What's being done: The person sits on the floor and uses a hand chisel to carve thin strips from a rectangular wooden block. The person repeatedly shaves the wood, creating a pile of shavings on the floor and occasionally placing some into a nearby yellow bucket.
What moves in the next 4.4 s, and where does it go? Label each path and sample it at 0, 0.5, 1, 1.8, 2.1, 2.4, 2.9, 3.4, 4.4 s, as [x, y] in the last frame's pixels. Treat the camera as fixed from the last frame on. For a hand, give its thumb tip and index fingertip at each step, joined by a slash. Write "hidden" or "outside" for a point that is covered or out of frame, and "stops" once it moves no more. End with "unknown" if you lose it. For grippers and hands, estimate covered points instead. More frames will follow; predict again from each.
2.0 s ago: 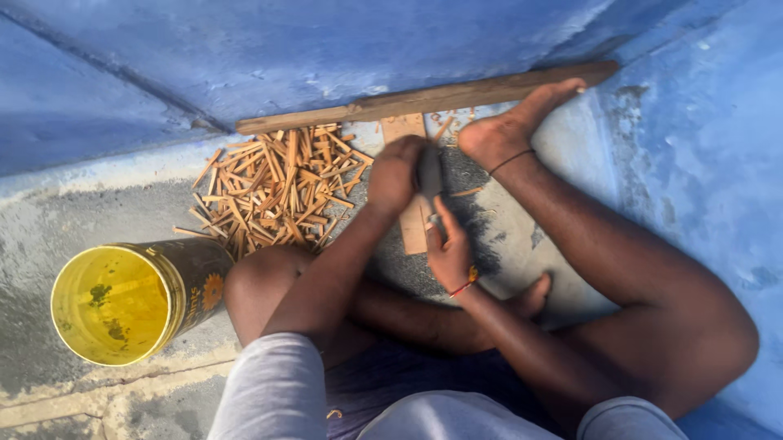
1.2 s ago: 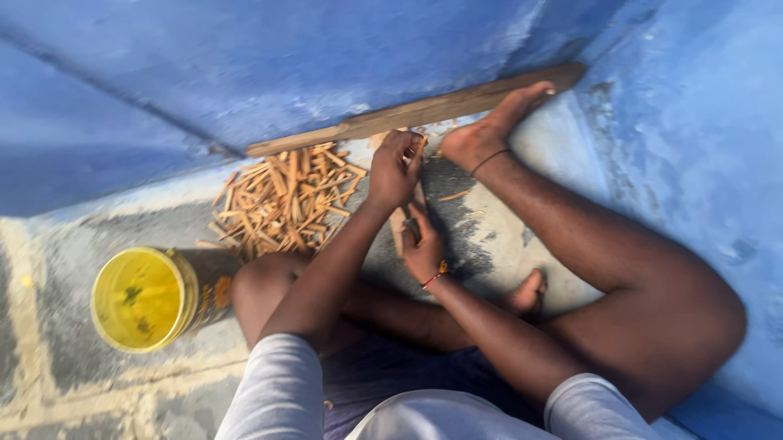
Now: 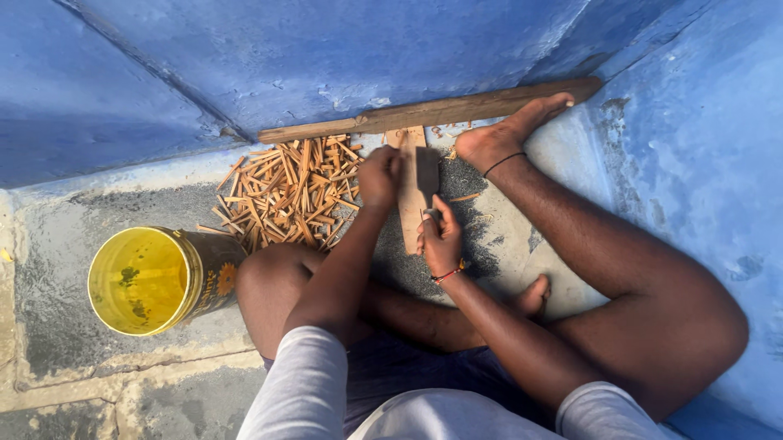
wide-blade hand chisel: [429, 194] [435, 194] [431, 193] [415, 190] [412, 184] [415, 181] [416, 176] [414, 173] [432, 186]
small thin wood strip: [401, 142] [408, 160] [408, 158] hidden hidden hidden hidden hidden hidden
left hand: [398, 155]/[399, 156] [411, 160]/[406, 158] [411, 160]/[410, 152] [419, 202]/[418, 164] [416, 196]/[416, 156] [418, 191]/[417, 151] [412, 190]/[415, 158] [407, 187]/[407, 151] [403, 162]/[409, 155]
right hand: [424, 218]/[432, 197] [428, 215]/[437, 195] [425, 215]/[434, 195] [417, 214]/[420, 195] [415, 209]/[418, 192] [415, 203]/[418, 185] [419, 199]/[418, 180] [416, 194]/[418, 175] [431, 203]/[436, 183]

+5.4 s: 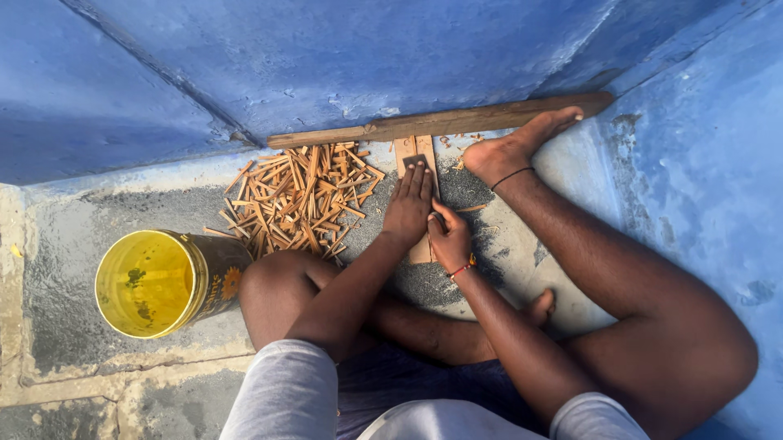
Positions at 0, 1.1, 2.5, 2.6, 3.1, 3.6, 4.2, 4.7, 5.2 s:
wide-blade hand chisel: [426, 196] [424, 184] [420, 193] [418, 187] [424, 188] [452, 196] [447, 194] [442, 195] [383, 212]
small thin wood strip: hidden hidden hidden hidden hidden [413, 159] [416, 149] [401, 156] [396, 151]
left hand: [427, 206]/[426, 168] [420, 189]/[423, 152] [417, 206]/[421, 166] [416, 202]/[423, 162] [419, 191]/[426, 155] [413, 181]/[408, 158] [414, 168]/[417, 162] [388, 165]/[400, 149] [397, 165]/[398, 151]
right hand: [428, 219]/[430, 200] [425, 204]/[425, 186] [421, 213]/[425, 197] [420, 210]/[424, 193] [422, 205]/[422, 189] [446, 214]/[453, 194] [444, 212]/[451, 192] [439, 211]/[446, 192] [383, 216]/[384, 198]

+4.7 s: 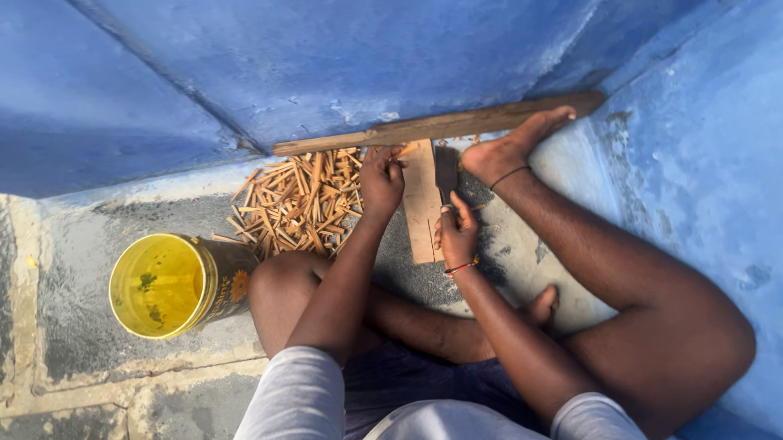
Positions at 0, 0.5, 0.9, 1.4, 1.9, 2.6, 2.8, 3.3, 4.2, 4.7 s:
wide-blade hand chisel: [445, 193] [388, 211] [444, 193] [443, 196] [441, 195] [438, 197] [432, 200] [427, 180] [426, 181] [451, 179]
left hand: [390, 163]/[402, 147] [399, 163]/[399, 148] [402, 172]/[400, 142] [419, 167]/[409, 167] [413, 170]/[413, 167] [430, 202]/[433, 165] [435, 207]/[432, 172] [429, 192]/[425, 157] [423, 189]/[423, 160] [401, 170]/[406, 152]
right hand: [442, 209]/[449, 191] [388, 215]/[388, 198] [435, 213]/[445, 193] [436, 216]/[445, 197] [435, 215]/[444, 196] [435, 217]/[440, 199] [434, 220]/[437, 202] [431, 204]/[431, 187] [427, 201]/[427, 184] [443, 202]/[452, 182]

